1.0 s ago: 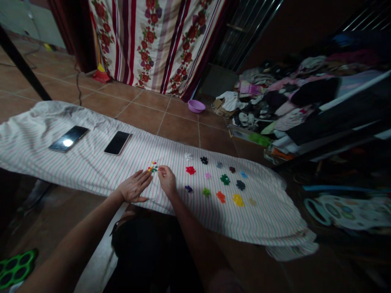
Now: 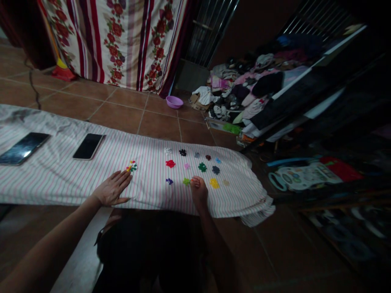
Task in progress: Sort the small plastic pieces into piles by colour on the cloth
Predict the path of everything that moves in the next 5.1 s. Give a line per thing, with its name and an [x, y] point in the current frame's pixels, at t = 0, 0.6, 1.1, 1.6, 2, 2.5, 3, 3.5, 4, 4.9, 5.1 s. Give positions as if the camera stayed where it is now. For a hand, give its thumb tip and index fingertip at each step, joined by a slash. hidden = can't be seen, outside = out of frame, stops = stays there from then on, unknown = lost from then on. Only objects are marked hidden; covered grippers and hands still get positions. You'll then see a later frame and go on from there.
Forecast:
small orange plastic piece: [193, 180] [202, 178] [201, 179] hidden hidden hidden hidden hidden hidden hidden hidden
small dark green plastic piece: hidden hidden hidden hidden hidden [134, 168] [135, 168] [135, 169] [139, 169] [187, 165] [199, 165]
right hand: [193, 181]/[193, 178] [204, 180]/[202, 178] [203, 181]/[199, 178] [202, 181]/[198, 179] [192, 177]/[189, 174] [140, 174]/[135, 171] [136, 170]/[134, 168] [135, 170]/[134, 170] [141, 171]/[138, 169] [189, 167]/[187, 163] [200, 166]/[199, 164]

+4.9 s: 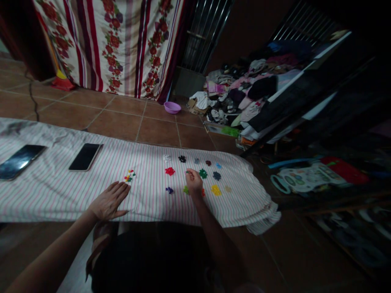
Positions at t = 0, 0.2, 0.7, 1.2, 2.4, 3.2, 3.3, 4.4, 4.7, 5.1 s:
small dark green plastic piece: [187, 173] [199, 172] [205, 173] [204, 173] hidden hidden hidden hidden hidden hidden
small dark green plastic piece: hidden hidden hidden hidden [132, 176] [131, 178] [132, 179] [149, 180] [158, 180] [186, 176]
right hand: [189, 174]/[187, 170] [200, 173]/[199, 170] [205, 173]/[204, 173] [206, 174]/[204, 173] [137, 180]/[132, 177] [133, 181]/[130, 179] [134, 181]/[131, 179] [149, 182]/[147, 181] [161, 183]/[157, 181] [188, 180]/[184, 176]

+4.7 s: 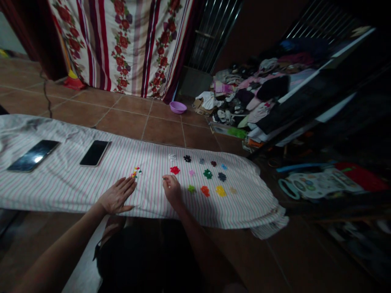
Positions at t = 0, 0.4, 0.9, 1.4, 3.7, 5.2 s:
small dark green plastic piece: [164, 178] [191, 176] [213, 177] [213, 174] hidden hidden
right hand: [166, 181]/[162, 179] [193, 179]/[189, 176] [215, 182]/[213, 178] [215, 176]/[212, 172] [215, 180]/[215, 173] [147, 174]/[139, 172]

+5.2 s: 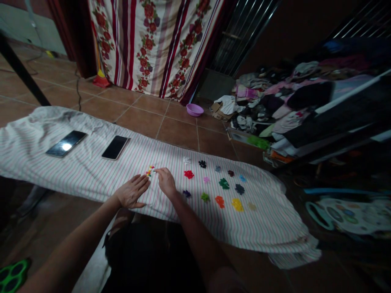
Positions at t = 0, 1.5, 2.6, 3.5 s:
small dark brown plastic piece: [155, 171] [155, 171] [181, 174] [207, 180]
right hand: [160, 174]/[153, 171] [155, 174]/[154, 173] [182, 177]/[178, 174] [209, 183]/[206, 180]

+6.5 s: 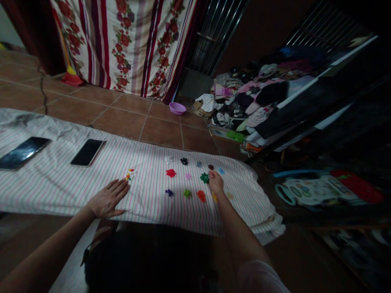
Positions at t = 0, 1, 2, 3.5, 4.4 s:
small white plastic piece: hidden [132, 176] [134, 177] [174, 159] [172, 158]
right hand: [211, 176]/[208, 172] [141, 178]/[135, 176] [136, 178]/[133, 177] [176, 160]/[172, 158] [175, 159]/[170, 156]

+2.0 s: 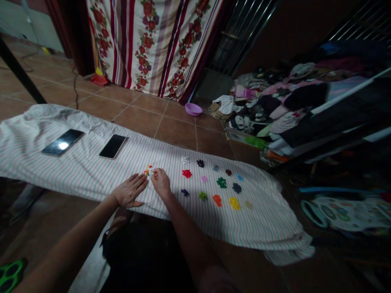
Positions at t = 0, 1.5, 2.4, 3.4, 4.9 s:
small white plastic piece: [152, 173] [191, 160] [189, 159] hidden hidden
small green plastic piece: hidden hidden [147, 175] [147, 174] [188, 176]
right hand: [154, 175]/[151, 174] [193, 161]/[189, 159] [191, 160]/[187, 157] [149, 175]/[146, 174] [189, 179]/[186, 176]

